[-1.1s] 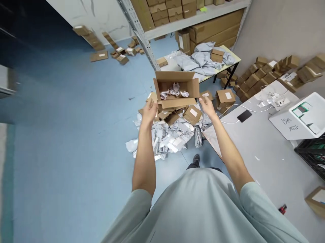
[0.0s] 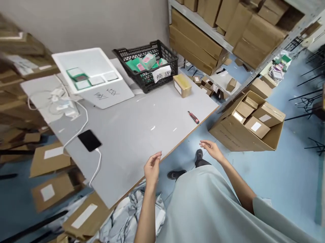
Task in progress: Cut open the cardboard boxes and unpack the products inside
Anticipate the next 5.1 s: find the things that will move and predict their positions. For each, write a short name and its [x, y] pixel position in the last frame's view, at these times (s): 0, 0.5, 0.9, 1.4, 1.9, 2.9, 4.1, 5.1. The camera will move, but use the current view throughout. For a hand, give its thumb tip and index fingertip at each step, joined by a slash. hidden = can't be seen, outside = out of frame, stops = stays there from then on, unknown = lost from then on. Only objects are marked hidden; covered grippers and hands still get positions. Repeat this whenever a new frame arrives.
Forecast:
small taped cardboard box: [182, 85] [182, 85] [182, 85] [182, 85] [178, 87] [150, 138] [160, 131] [161, 131]
left hand: [160, 156]/[160, 155] [195, 123]/[194, 126] [184, 114]/[183, 119] [164, 109]/[163, 117] [164, 117]/[162, 126] [139, 146]/[139, 146] [150, 133]/[153, 137] [151, 137]/[149, 138]
right hand: [200, 144]/[198, 143] [211, 119]/[208, 119] [197, 103]/[195, 104] [180, 92]/[184, 86] [179, 93]/[183, 86] [158, 128]/[157, 124] [164, 121]/[170, 128] [168, 123]/[172, 128]

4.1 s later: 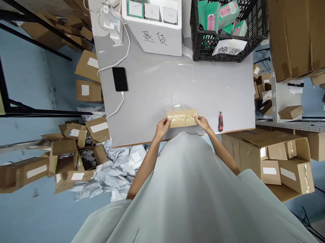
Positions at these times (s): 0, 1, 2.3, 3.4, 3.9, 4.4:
left hand: [172, 118]/[172, 120] [171, 121]/[169, 117] [171, 122]/[169, 119] [168, 115]/[172, 117] [172, 126]/[170, 120] [171, 122]/[168, 120]
right hand: [192, 114]/[193, 122] [194, 118]/[194, 123] [193, 118]/[196, 123] [193, 113]/[193, 114] unknown

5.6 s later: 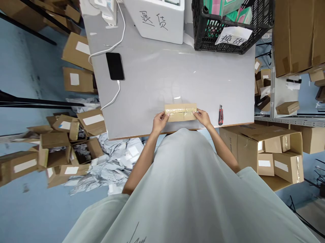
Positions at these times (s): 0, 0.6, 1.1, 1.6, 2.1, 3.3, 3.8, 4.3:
red and black utility knife: [221, 115] [221, 115] [221, 115] [221, 115] [221, 115] [172, 113] [171, 113] [179, 112]
right hand: [193, 111]/[193, 111] [192, 110]/[193, 109] [192, 110]/[193, 109] [193, 111]/[193, 109] [193, 112]/[193, 109] [179, 116]/[173, 110] [180, 114]/[172, 111] [187, 112]/[180, 110]

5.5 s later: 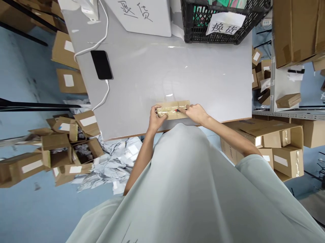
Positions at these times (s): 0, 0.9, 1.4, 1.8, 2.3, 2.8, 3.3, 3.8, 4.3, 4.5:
small taped cardboard box: [173, 111] [174, 110] [174, 110] [182, 104] [182, 103] [181, 102] [182, 102] [184, 104] stops
red and black utility knife: [182, 110] [224, 106] [209, 114] [204, 110] [180, 113] [175, 112] [169, 108] [175, 114] [183, 121] [192, 116]
left hand: [166, 114]/[161, 107] [168, 114]/[161, 106] [188, 118]/[189, 97] [179, 118]/[170, 94] [168, 101]/[169, 99] [168, 101]/[169, 99] [167, 100]/[169, 99] [169, 103]/[172, 102] [169, 103]/[172, 101] [172, 102]/[175, 97]
right hand: [188, 111]/[178, 107] [225, 110]/[223, 107] [209, 117]/[208, 110] [204, 114]/[204, 104] [183, 118]/[181, 108] [179, 117]/[177, 108] [178, 118]/[175, 107] [184, 126]/[179, 115] [192, 133]/[186, 122] [196, 126]/[195, 114]

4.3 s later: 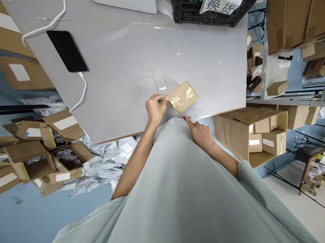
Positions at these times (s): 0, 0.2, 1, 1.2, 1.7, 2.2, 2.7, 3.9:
small taped cardboard box: [183, 98] [183, 98] [183, 94] [183, 95] [185, 98] [185, 98] [184, 97] [173, 103]
red and black utility knife: [184, 117] [194, 112] [194, 92] [194, 93] [199, 99] [203, 108] [214, 111] [171, 106]
left hand: [166, 98]/[168, 96] [170, 97]/[173, 91] [192, 105]/[194, 92] [192, 105]/[195, 92] [194, 108]/[197, 96] [192, 109]/[197, 98] [193, 104]/[192, 81] [165, 112]/[159, 100]
right hand: [195, 129]/[186, 117] [199, 121]/[196, 109] [201, 104]/[196, 91] [200, 105]/[195, 91] [206, 111]/[201, 97] [208, 120]/[206, 106] [214, 116]/[216, 106] [175, 108]/[167, 104]

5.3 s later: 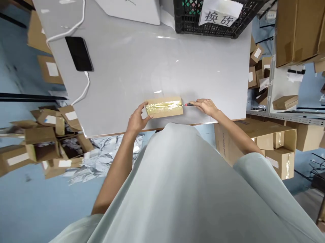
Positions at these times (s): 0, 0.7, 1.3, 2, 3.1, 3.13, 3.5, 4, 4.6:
small taped cardboard box: [165, 107] [166, 108] [196, 104] [195, 100] [195, 103] [195, 102] [196, 103] [196, 100] [195, 100]
red and black utility knife: [190, 105] [203, 113] [207, 111] [192, 109] [192, 119] [192, 119] [204, 118] [210, 101] [208, 97]
left hand: [153, 116]/[147, 102] [178, 116]/[180, 95] [193, 116]/[183, 96] [187, 98]/[182, 96] [183, 98]/[183, 99] [183, 98]/[183, 99] [187, 97]/[187, 95] [208, 108]/[208, 99] [207, 109]/[207, 98]
right hand: [196, 105]/[189, 103] [205, 115]/[201, 109] [207, 115]/[205, 107] [195, 114]/[192, 104] [199, 129]/[193, 117] [200, 129]/[194, 118] [208, 127]/[207, 115] [212, 111]/[212, 100] [211, 110]/[209, 97]

